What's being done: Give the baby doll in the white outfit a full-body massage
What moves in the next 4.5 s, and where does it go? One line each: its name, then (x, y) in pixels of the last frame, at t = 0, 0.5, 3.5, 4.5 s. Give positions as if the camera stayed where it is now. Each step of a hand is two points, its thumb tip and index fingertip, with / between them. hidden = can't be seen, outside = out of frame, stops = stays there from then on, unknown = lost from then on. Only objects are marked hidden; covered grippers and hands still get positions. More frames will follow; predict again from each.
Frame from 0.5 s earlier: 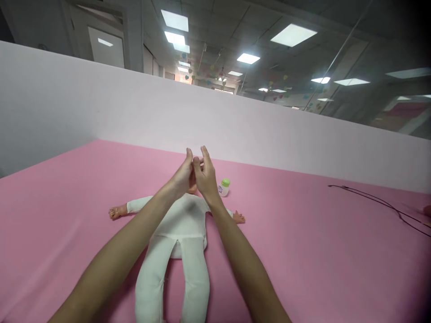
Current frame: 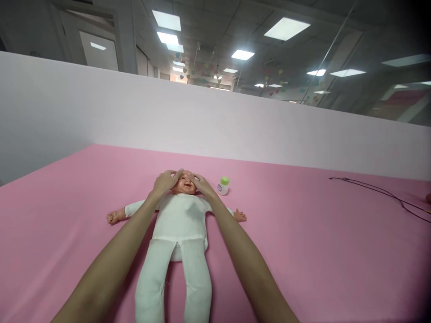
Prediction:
left hand: (184, 171)/(181, 179) (182, 170)/(180, 181) (145, 212)/(145, 197) (154, 202)/(155, 195)
right hand: (188, 173)/(185, 178) (188, 173)/(187, 179) (218, 210)/(217, 213) unknown

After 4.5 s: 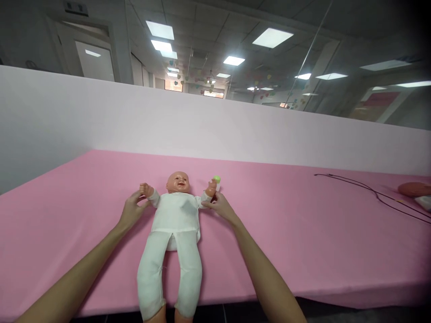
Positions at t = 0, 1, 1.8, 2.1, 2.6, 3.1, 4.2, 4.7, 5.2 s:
left hand: (152, 199)/(153, 194) (158, 207)/(169, 205) (157, 205)/(167, 202) (153, 197)/(157, 194) (159, 204)/(166, 200) (145, 192)/(144, 195) (159, 204)/(166, 199) (146, 192)/(145, 194) (155, 199)/(157, 194)

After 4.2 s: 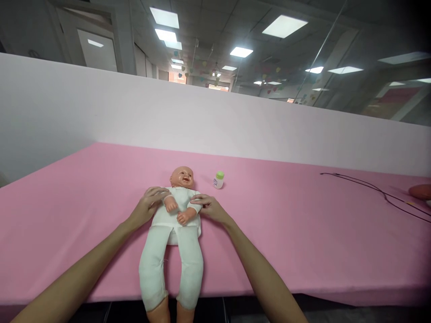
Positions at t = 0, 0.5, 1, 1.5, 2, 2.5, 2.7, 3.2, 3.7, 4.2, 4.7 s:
left hand: (161, 199)/(168, 194) (149, 186)/(147, 188) (158, 193)/(159, 188) (158, 193)/(161, 188) (147, 184)/(129, 172) (132, 187)/(126, 187) (164, 175)/(163, 168) (212, 162)/(221, 169) unknown
right hand: (195, 208)/(192, 202) (206, 192)/(206, 194) (200, 200)/(198, 194) (200, 201)/(198, 197) (211, 188)/(212, 183) (225, 195)/(224, 199) (229, 184)/(232, 181) (218, 183)/(216, 173) (206, 176)/(204, 165) (173, 195)/(182, 166) (190, 200)/(191, 192)

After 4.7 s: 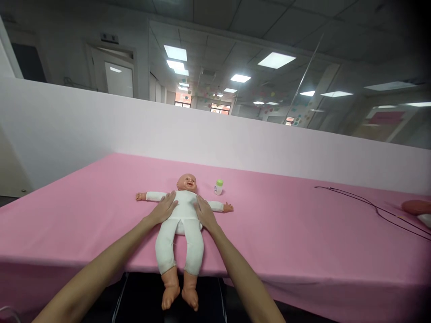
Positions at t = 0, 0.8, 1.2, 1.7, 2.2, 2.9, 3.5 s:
left hand: (177, 202)/(176, 194) (160, 199)/(159, 193) (150, 201)/(143, 200) (163, 185)/(161, 190) (174, 188)/(171, 191) (170, 188)/(166, 191) (167, 203)/(167, 202)
right hand: (194, 201)/(195, 196) (207, 202)/(206, 201) (220, 203)/(227, 206) unknown

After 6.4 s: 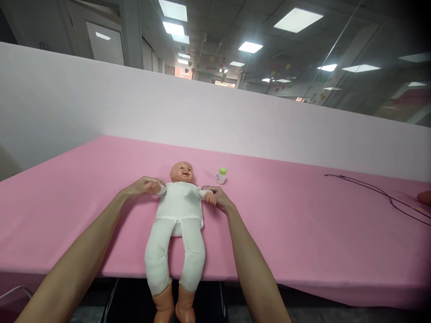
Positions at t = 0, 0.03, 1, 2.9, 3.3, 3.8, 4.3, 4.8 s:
right hand: (203, 195)/(201, 191) (203, 196)/(201, 193) (223, 187)/(226, 187) (179, 199)/(178, 185) (184, 197)/(191, 187) (183, 195)/(188, 184) (181, 197)/(185, 185) (181, 201)/(183, 187)

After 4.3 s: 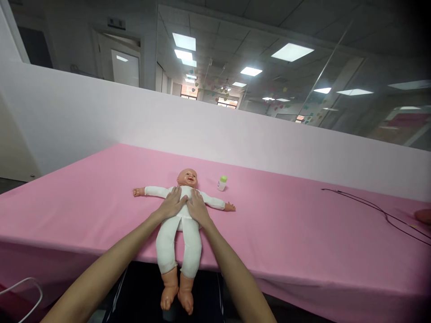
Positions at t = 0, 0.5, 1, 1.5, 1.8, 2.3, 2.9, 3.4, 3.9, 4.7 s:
left hand: (187, 197)/(182, 189) (189, 200)/(186, 191) (191, 207)/(189, 196) (159, 252)/(165, 244) (170, 301)/(175, 285) (159, 231)/(159, 223) (148, 277)/(149, 270) (176, 207)/(175, 203) (149, 279)/(151, 271) (143, 286)/(145, 276)
right hand: (187, 199)/(190, 189) (187, 202)/(188, 191) (185, 206)/(186, 194) (222, 200)/(224, 200) (223, 201)/(230, 205) (218, 187)/(218, 193) (222, 185)/(225, 190) (194, 195)/(195, 205) (222, 186)/(224, 191) (222, 185)/(224, 189)

